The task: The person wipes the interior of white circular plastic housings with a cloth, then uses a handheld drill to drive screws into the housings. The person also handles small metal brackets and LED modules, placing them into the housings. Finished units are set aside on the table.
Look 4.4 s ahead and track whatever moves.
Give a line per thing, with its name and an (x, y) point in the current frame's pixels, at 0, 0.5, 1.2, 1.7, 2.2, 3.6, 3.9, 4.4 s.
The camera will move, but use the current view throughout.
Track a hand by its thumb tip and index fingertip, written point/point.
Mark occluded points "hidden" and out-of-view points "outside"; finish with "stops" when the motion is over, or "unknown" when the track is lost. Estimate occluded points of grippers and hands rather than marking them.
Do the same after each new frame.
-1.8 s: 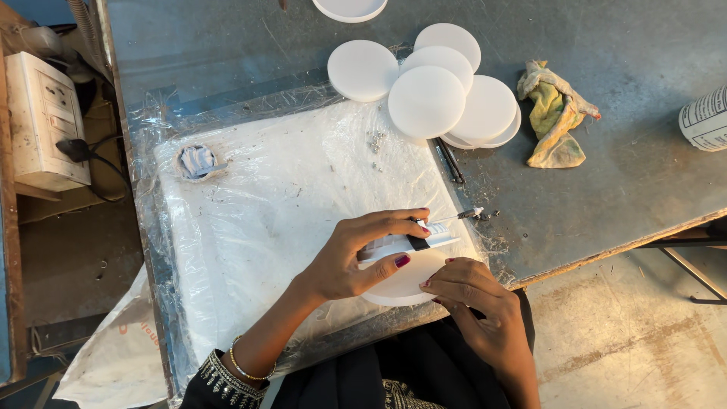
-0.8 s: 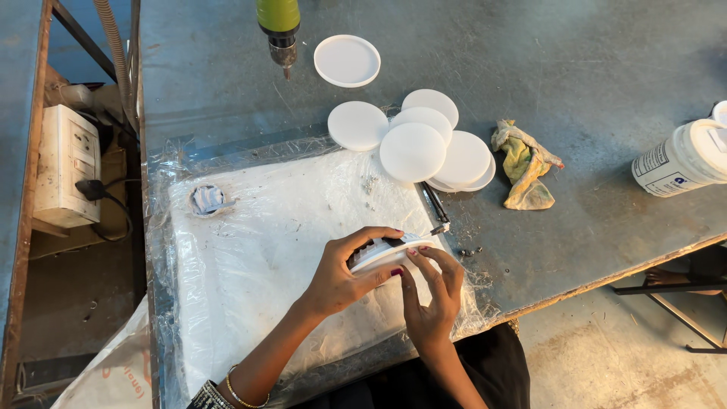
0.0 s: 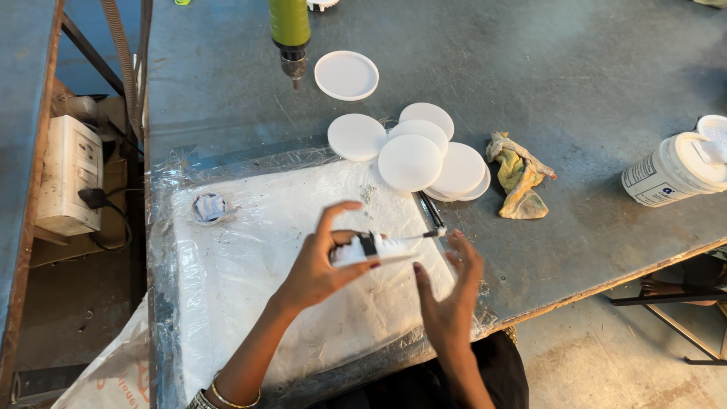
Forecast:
white round LED housing: (373, 249) (376, 279) (379, 274) (384, 278) (381, 276) (387, 279) (383, 278) (382, 276)
white diffuser disc: (378, 260) (376, 289) (380, 284) (385, 287) (382, 285) (388, 287) (385, 285) (383, 284)
green electric drill: (290, 28) (290, 28) (290, 28) (290, 28) (290, 28) (290, 28) (290, 28) (388, 23)
left hand: (374, 264)/(359, 207) (387, 301)/(383, 239) (385, 295)/(386, 253) (384, 300)/(398, 265) (381, 298)/(396, 263) (389, 300)/(405, 264) (386, 298)/(403, 263) (383, 297)/(400, 262)
right hand: (413, 272)/(437, 241) (389, 271)/(392, 258) (392, 236)/(400, 255) (385, 203)/(381, 208) (367, 185)/(370, 179) (419, 263)/(410, 252) (382, 60)/outside (427, 14)/(363, 36)

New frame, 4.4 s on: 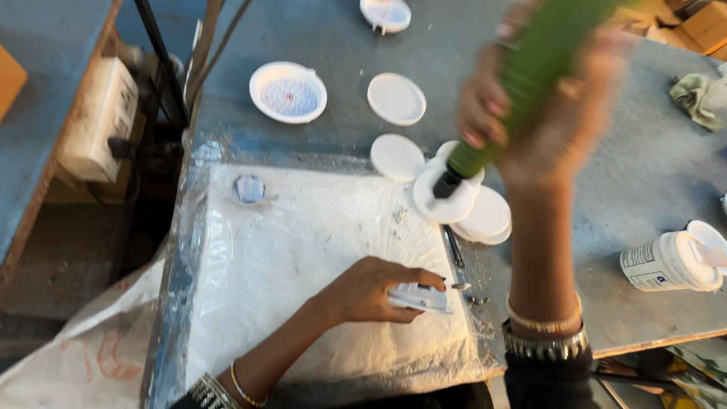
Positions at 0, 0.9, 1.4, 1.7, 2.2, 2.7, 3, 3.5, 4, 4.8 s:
white round LED housing: (419, 298) (417, 296) (416, 296) (416, 296) (417, 293) (418, 294) (416, 291) (414, 286) (402, 256) (407, 275)
white diffuser disc: (419, 306) (415, 302) (414, 301) (414, 302) (416, 298) (416, 300) (414, 296) (412, 292) (402, 256) (407, 283)
green electric drill: (534, 74) (579, 320) (569, 317) (556, 310) (549, 302) (525, 289) (512, 291) (514, 285) (567, 82) outside
left hand: (416, 318)/(441, 288) (421, 317)/(445, 284) (422, 317)/(446, 282) (422, 318)/(447, 284) (421, 315)/(447, 280) (420, 314)/(447, 279) (420, 312)/(444, 277) (423, 306)/(444, 272) (385, 232)/(388, 212) (421, 300)/(427, 238)
right hand: (605, 80)/(509, 78) (656, 293)/(604, 304) (662, 316)/(602, 303) (642, 362)/(595, 305) (637, 363)/(604, 289) (594, 329)/(607, 279) (568, 300)/(604, 273) (543, 265)/(578, 254) (517, 127)/(549, 103) (415, 293)/(410, 259)

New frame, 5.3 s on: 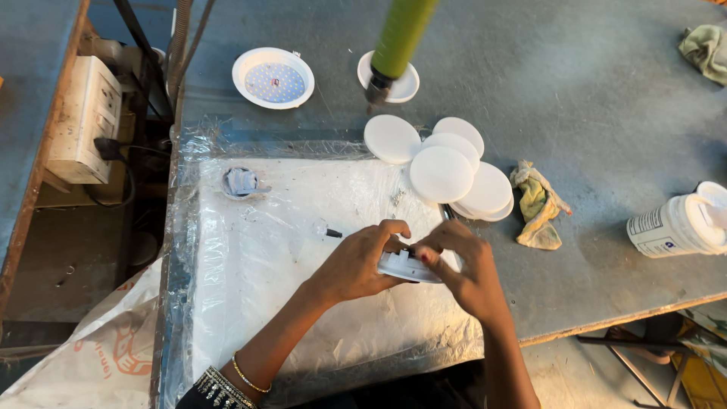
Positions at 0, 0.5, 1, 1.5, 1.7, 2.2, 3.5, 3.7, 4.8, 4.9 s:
green electric drill: (400, 40) (400, 40) (400, 40) (400, 40) (400, 40) (400, 40) (400, 40) (400, 40) (581, 259) (577, 257)
left hand: (414, 282)/(408, 234) (409, 285)/(423, 250) (410, 285)/(432, 260) (416, 291)/(434, 263) (417, 290)/(433, 262) (415, 288)/(431, 258) (423, 287)/(439, 258) (423, 287)/(438, 257) (425, 282)/(437, 250) (424, 283)/(438, 250)
right hand: (416, 253)/(420, 246) (424, 225)/(428, 251) (409, 169)/(407, 166) (406, 196)/(406, 191) (407, 198)/(410, 194) (439, 281)/(432, 276) (463, 177)/(470, 147) (448, 56)/outside (663, 252)/(581, 262) (666, 257)/(578, 261)

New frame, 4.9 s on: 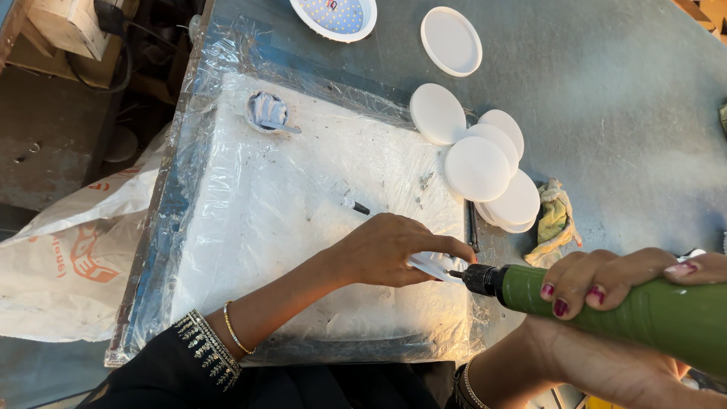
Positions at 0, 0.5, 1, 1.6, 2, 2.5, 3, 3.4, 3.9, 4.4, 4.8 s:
white round LED housing: (438, 265) (438, 266) (436, 263) (440, 267) (439, 300) (445, 235) (601, 172) (618, 172) stops
white diffuser disc: (434, 272) (434, 272) (431, 269) (435, 272) (441, 255) (448, 236) (607, 169) (621, 170) stops
green electric drill: (608, 303) (607, 299) (604, 312) (621, 312) (710, 287) (638, 78) stops
white round LED housing: (334, 13) (334, 13) (334, 13) (334, 13) (334, 13) (334, 13) (334, 13) (334, 13) (334, 13) (346, 16) (410, 173)
left hand: (445, 284)/(473, 256) (445, 286)/(475, 256) (444, 284)/(475, 253) (445, 281)/(482, 248) (424, 308)/(467, 289) (416, 203)/(425, 179) (412, 195)/(428, 183) (396, 184)/(414, 187) (375, 166)/(395, 175) (349, 148)/(377, 154) (357, 150)/(387, 135)
right hand: (705, 333)/(610, 309) outside/(651, 285) (699, 377)/(670, 291) (641, 304)/(678, 279) outside (464, 243)/(464, 228) (612, 174)/(599, 174) (502, 85)/(509, 75) (347, 43)/(368, 14) (342, 50)/(363, 30) (422, 222)/(439, 204)

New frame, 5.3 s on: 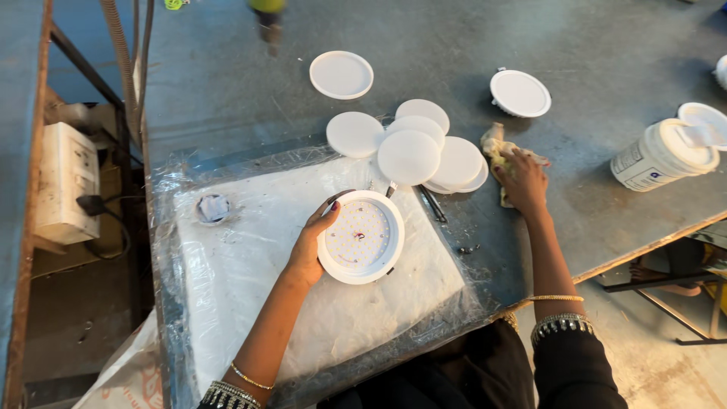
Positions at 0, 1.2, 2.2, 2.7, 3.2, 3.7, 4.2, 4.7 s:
yellow-green cloth: (505, 159) (386, 227) (337, 247) (343, 256) (360, 231) (490, 193) (523, 167) (523, 167)
left hand: (336, 208)/(349, 196) (337, 210)/(347, 199) (320, 203)/(346, 202) (321, 203)/(345, 201) (322, 203)/(343, 200) (327, 203)/(348, 203) stops
right hand: (500, 161)/(511, 143) (384, 228)/(373, 209) (348, 271)/(332, 239) (356, 283)/(332, 255) (379, 232)/(355, 207) (520, 180)/(506, 171) (397, 139)/(413, 102) (326, 136)/(350, 77)

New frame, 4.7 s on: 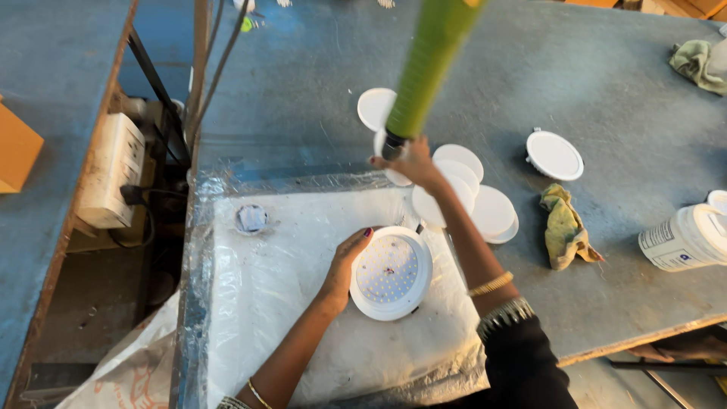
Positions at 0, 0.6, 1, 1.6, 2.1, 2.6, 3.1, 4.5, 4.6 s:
white round LED housing: (390, 273) (394, 276) (402, 281) (409, 288) (424, 287) (427, 298) stops
white diffuser disc: (393, 159) (449, 312) (428, 313) (412, 350) (427, 338) (430, 338) (438, 329) (436, 307) (436, 307)
left hand: (369, 234)/(388, 234) (378, 244)/(395, 240) (388, 258)/(406, 249) (403, 280)/(420, 265) (417, 315)/(428, 275) (429, 323)/(435, 293) (430, 325)/(448, 297) (439, 324)/(445, 284) (438, 319)/(444, 283)
right hand: (370, 167)/(401, 116) (418, 356)/(477, 272) (400, 348)/(443, 288) (451, 358)/(442, 347) (460, 363)/(441, 355) (460, 357)/(444, 347) (456, 346)/(445, 332) (446, 313)/(462, 303) (443, 312)/(462, 302)

